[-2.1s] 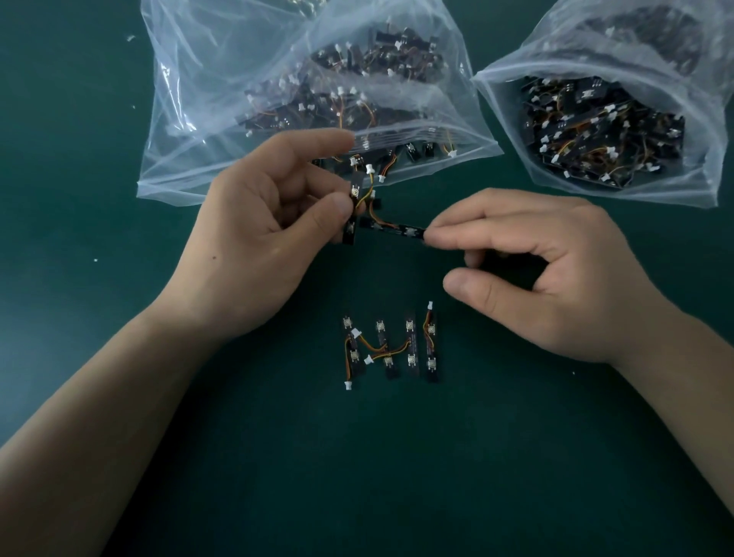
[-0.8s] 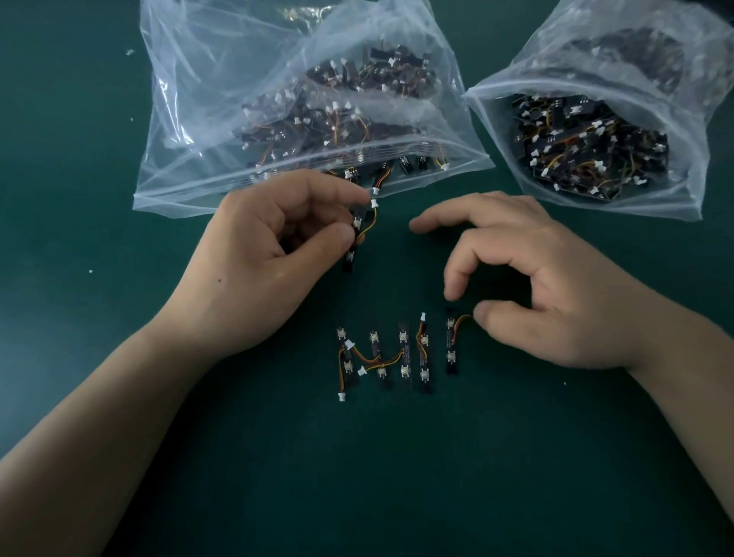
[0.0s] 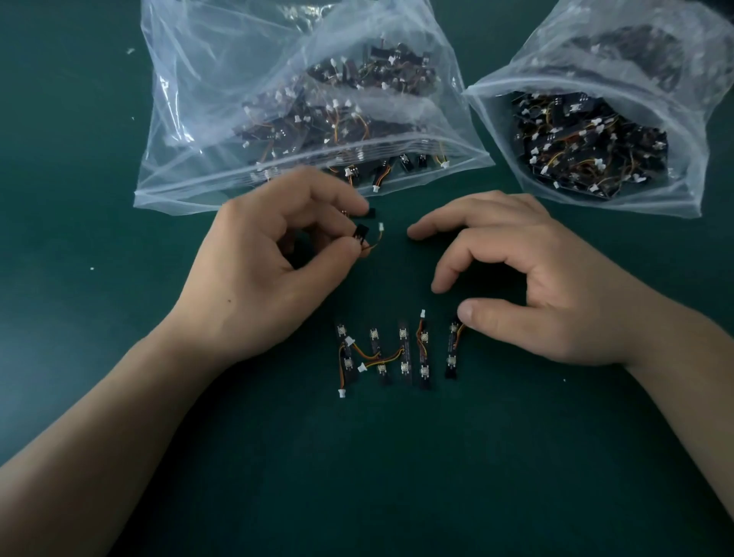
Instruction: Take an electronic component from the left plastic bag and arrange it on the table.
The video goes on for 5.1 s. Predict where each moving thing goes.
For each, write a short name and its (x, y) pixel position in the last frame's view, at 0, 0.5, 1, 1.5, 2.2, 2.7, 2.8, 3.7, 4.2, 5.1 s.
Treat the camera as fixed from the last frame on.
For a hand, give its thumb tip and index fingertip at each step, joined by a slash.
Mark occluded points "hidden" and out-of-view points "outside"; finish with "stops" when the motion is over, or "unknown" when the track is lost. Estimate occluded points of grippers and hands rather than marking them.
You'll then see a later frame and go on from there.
black circuit strip with orange wire: (359, 235) (356, 241) (352, 247) (355, 263) (345, 269) (343, 273) (343, 273) (340, 292) stops
black circuit strip with orange wire: (362, 212) (362, 212) (362, 212) (362, 212) (362, 212) (362, 212) (362, 212) (370, 218) (415, 219) (375, 233)
left hand: (350, 242)/(359, 216) (342, 244)/(360, 229) (347, 251)/(366, 238) (335, 238)/(346, 244) (331, 257)/(349, 246) (333, 264)/(351, 248) (330, 264)/(351, 248) (340, 243)/(358, 223) (336, 248)/(359, 232) (337, 257)/(366, 245)
right hand: (460, 312)/(436, 293) (456, 310)/(432, 290) (454, 309)/(430, 289) (455, 307)/(431, 288) (456, 309)/(431, 289) (455, 309)/(431, 289) (455, 307)/(431, 288) (386, 217)/(397, 204) (423, 240)/(443, 237) (378, 241)/(382, 218)

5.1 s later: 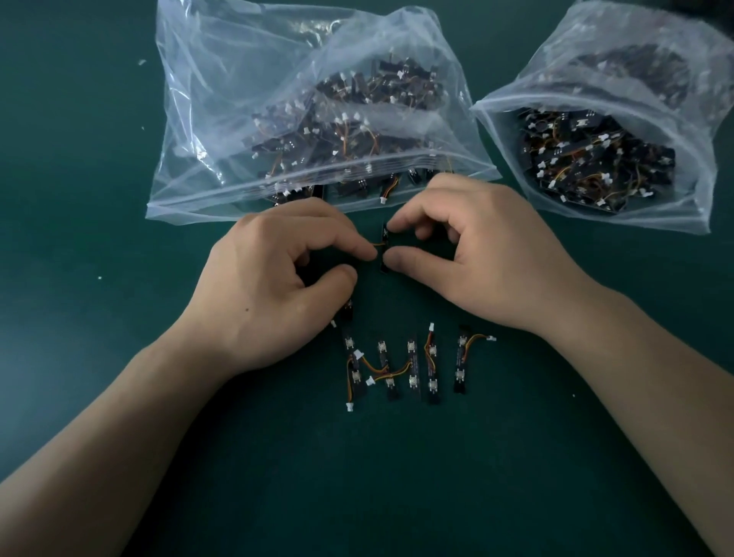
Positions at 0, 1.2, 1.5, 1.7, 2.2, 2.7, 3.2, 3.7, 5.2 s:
black circuit strip with orange wire: (347, 307) (347, 307) (347, 307) (347, 307) (347, 307) (348, 295) (354, 293) (351, 285) (351, 285)
black circuit strip with orange wire: (385, 247) (384, 263) (378, 265) (379, 273) (376, 280) (376, 290) (375, 289) (375, 295) (374, 297)
left hand: (346, 269)/(375, 257) (346, 275)/(376, 270) (347, 266)/(374, 265) (354, 260)/(375, 263) (334, 258)/(355, 237) (349, 264)/(363, 244) (347, 256)/(364, 247) (371, 266)/(362, 250) (337, 236)/(356, 231)
right hand: (386, 252)/(389, 229) (390, 253)/(384, 234) (384, 257)/(384, 233) (379, 265)/(377, 249) (373, 270)/(369, 252) (372, 278)/(367, 258) (373, 277)/(376, 261) (369, 278)/(377, 261) (394, 224)/(388, 207)

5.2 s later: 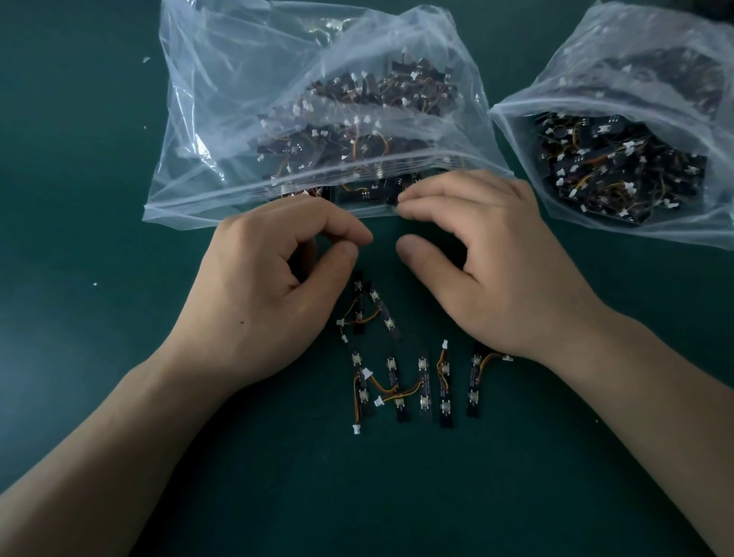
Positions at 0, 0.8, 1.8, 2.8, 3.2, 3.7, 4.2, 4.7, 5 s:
black circuit strip with orange wire: hidden hidden (467, 275) (438, 259) (431, 258) (416, 267) (410, 301) stops
left hand: (346, 246)/(365, 241) (346, 245)/(365, 242) (356, 257)/(377, 230) (386, 301)/(379, 289) (395, 309)/(389, 282) (392, 307)/(389, 280) (388, 308)/(386, 280) (385, 290)/(388, 271) (374, 265)/(381, 262)
right hand: (405, 234)/(399, 215) (415, 230)/(410, 225) (485, 243)/(452, 232) (452, 265)/(478, 275) (446, 259)/(472, 282) (438, 286)/(431, 275) (416, 288)/(405, 282) (416, 285)/(407, 271) (440, 241)/(421, 213)

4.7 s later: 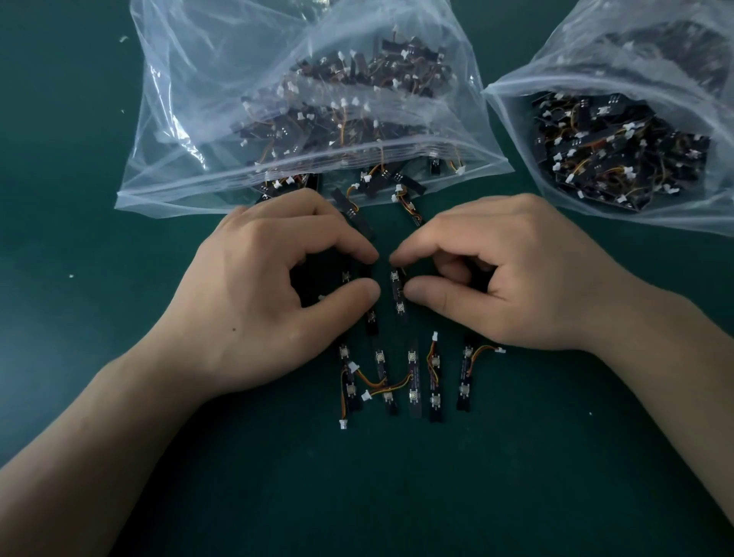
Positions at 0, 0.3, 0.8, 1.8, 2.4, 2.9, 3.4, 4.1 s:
black circuit strip with orange wire: (413, 212) (413, 213) (428, 249) (428, 249) (430, 275) (430, 287) stops
black circuit strip with orange wire: (404, 180) (404, 180) (417, 205) (451, 218) (443, 217) (452, 221) (461, 225) (460, 246)
left hand: (373, 280)/(377, 261) (361, 255)/(369, 251) (361, 254)/(372, 253) (361, 255)/(372, 256) (361, 255)/(372, 256) (361, 255)/(372, 254) (349, 244)/(369, 243) (328, 236)/(368, 230)
right hand: (406, 275)/(397, 261) (431, 229)/(412, 200) (462, 236)/(433, 215) (467, 206)/(506, 242) (433, 259)/(438, 255) (431, 259)/(445, 248) (459, 231)/(448, 221) (456, 253)/(453, 253)

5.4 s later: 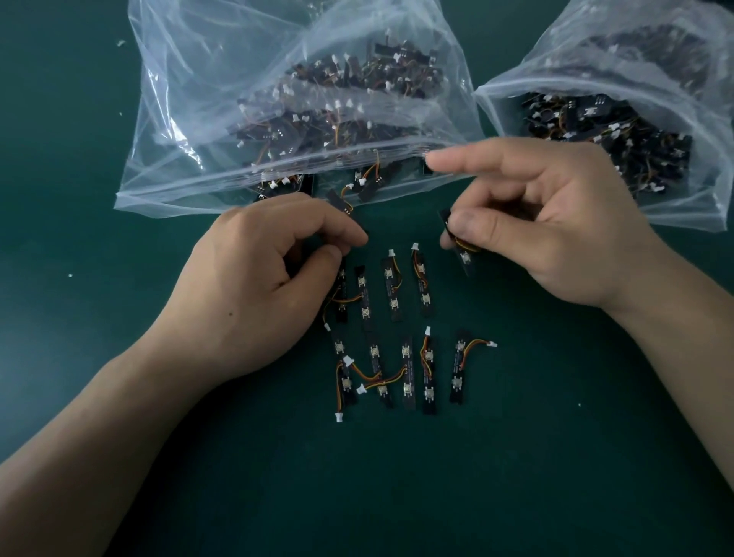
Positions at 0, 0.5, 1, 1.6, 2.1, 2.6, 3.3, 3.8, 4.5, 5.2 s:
black circuit strip with orange wire: (459, 242) (449, 262) (451, 277) (450, 290) stops
left hand: (330, 247)/(363, 237) (329, 248)/(362, 240) (329, 248)/(362, 239) (333, 250)/(363, 240) (330, 248)/(363, 238) (331, 237)/(356, 240) (279, 224)/(306, 229) (285, 220)/(319, 230) (287, 224)/(324, 231) (277, 242)/(294, 262)
right hand: (450, 217)/(433, 178) (442, 237)/(430, 234) (443, 258)/(443, 257) (439, 277)/(434, 266) (446, 267)/(435, 260) (453, 241)/(442, 235) (461, 206)/(473, 198) (460, 208)/(473, 202) (461, 205)/(473, 200) (478, 229)/(477, 219)

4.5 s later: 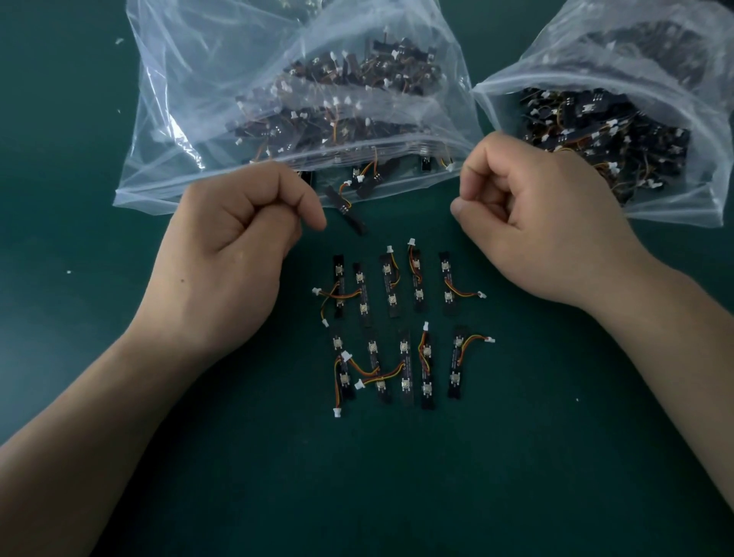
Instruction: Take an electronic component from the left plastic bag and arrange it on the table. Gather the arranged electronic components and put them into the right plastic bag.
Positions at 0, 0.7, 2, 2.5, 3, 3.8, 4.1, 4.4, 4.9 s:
black circuit strip with orange wire: (338, 287) (338, 287) (367, 289) hidden hidden hidden hidden hidden hidden
black circuit strip with orange wire: (362, 293) (362, 293) (380, 290) hidden hidden hidden hidden hidden hidden
black circuit strip with orange wire: (390, 284) (390, 284) (393, 295) (401, 300) hidden hidden hidden hidden hidden
left hand: (285, 220)/(321, 227) (274, 238)/(292, 258) (325, 272)/(393, 266) (328, 273)/(356, 277) (451, 399)/(471, 385) (420, 309)/(384, 313) (334, 230)/(310, 266) (344, 260)/(318, 305) (355, 279)/(338, 318)
right hand: (458, 201)/(470, 196) (476, 226)/(474, 215) (389, 256)/(454, 270) (370, 260)/(450, 263) (391, 248)/(449, 251) (401, 267)/(445, 252) (393, 258)/(421, 261) (417, 225)/(460, 263) (399, 273)/(438, 271)

